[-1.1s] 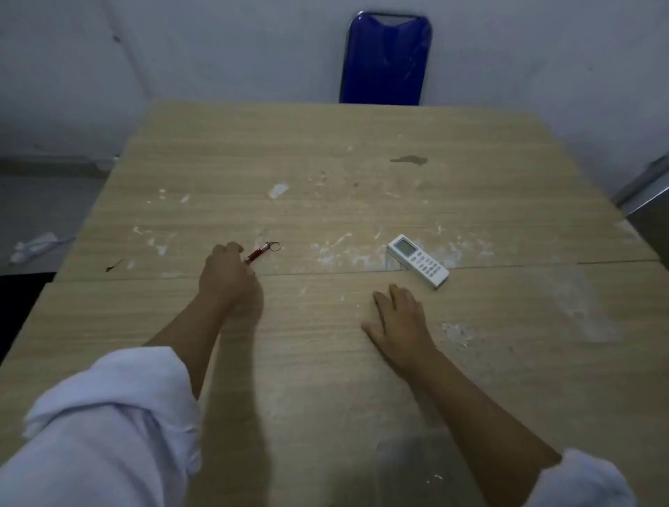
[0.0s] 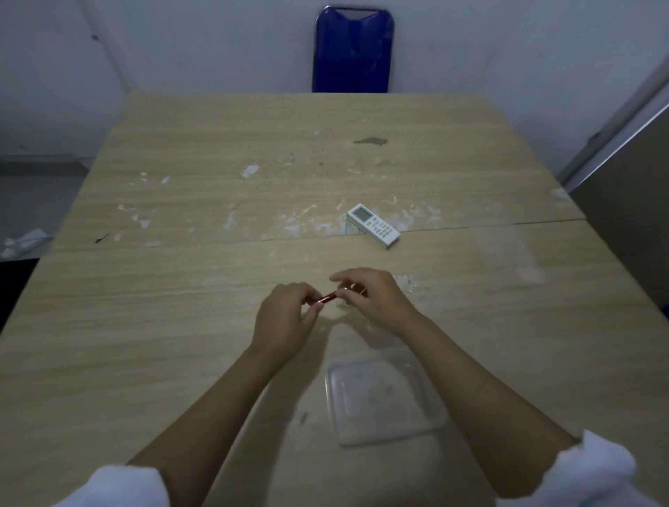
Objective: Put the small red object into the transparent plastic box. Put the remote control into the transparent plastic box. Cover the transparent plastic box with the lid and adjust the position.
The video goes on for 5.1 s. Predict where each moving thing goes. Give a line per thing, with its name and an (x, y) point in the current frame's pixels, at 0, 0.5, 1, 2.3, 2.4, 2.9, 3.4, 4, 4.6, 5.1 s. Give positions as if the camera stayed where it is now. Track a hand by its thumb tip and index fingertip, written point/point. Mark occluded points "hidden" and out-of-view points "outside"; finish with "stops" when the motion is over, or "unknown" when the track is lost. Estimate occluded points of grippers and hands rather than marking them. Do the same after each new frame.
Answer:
small red keychain flashlight: (329, 298) (383, 403) (385, 426) stops
white remote control: (373, 225) (373, 225) (373, 225) (374, 231) (375, 240) (384, 352) (380, 389) stops
transparent plastic lid: (509, 254) (509, 254) (509, 254) (509, 254) (509, 254) (509, 254) (509, 254) (509, 254) (509, 254) (494, 256)
left hand: (320, 303)/(319, 298) (336, 357)/(331, 342) (325, 370)/(331, 360) (314, 314)/(305, 294) (314, 316)/(305, 298) (320, 360)/(325, 356) (328, 374)/(333, 372) (367, 326)/(368, 318) (415, 312)/(400, 292) (412, 307)/(400, 294)
right hand: (339, 293)/(332, 277) (394, 401)/(384, 398) (399, 419)/(390, 415) (389, 249)/(391, 235) (394, 258)/(395, 237) (419, 373)/(412, 341) (420, 400)/(404, 378) (478, 341)/(474, 337) (529, 274)/(546, 276) (535, 277)/(527, 278)

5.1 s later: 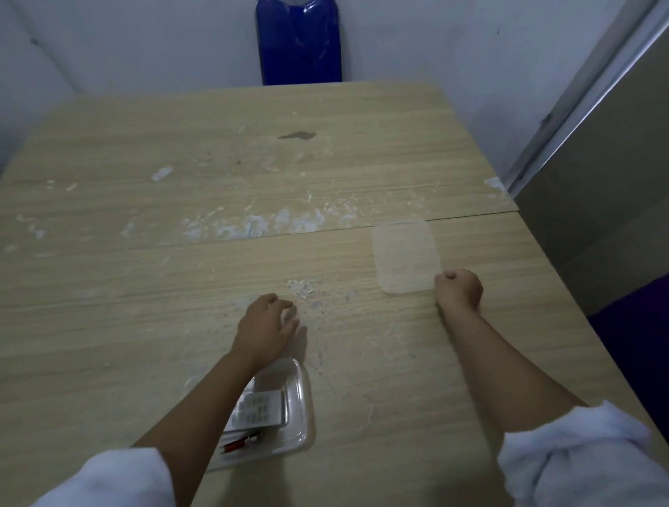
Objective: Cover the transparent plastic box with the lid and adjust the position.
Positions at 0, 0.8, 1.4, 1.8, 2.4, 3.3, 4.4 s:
small red keychain flashlight: (239, 443) (239, 443) (239, 443) (239, 443) (239, 443) (239, 443) (391, 277)
white remote control: (249, 411) (249, 411) (249, 411) (249, 411) (249, 411) (249, 411) (385, 259)
transparent plastic box: (253, 415) (253, 415) (253, 415) (253, 415) (253, 415) (253, 415) (391, 261)
transparent plastic lid: (407, 256) (243, 345) (255, 402) (254, 401) (248, 403) (248, 405) (391, 255)
left hand: (295, 317)/(290, 302) (179, 345)/(179, 355) (175, 438)/(178, 414) (189, 432)/(176, 382) (234, 453)/(205, 371) (207, 408)/(194, 363) (347, 276)/(354, 269)
right hand: (441, 279)/(436, 280) (300, 363)/(281, 361) (313, 402)/(308, 374) (295, 392)/(300, 361) (259, 402)/(279, 355) (275, 387)/(283, 354) (444, 255)/(435, 245)

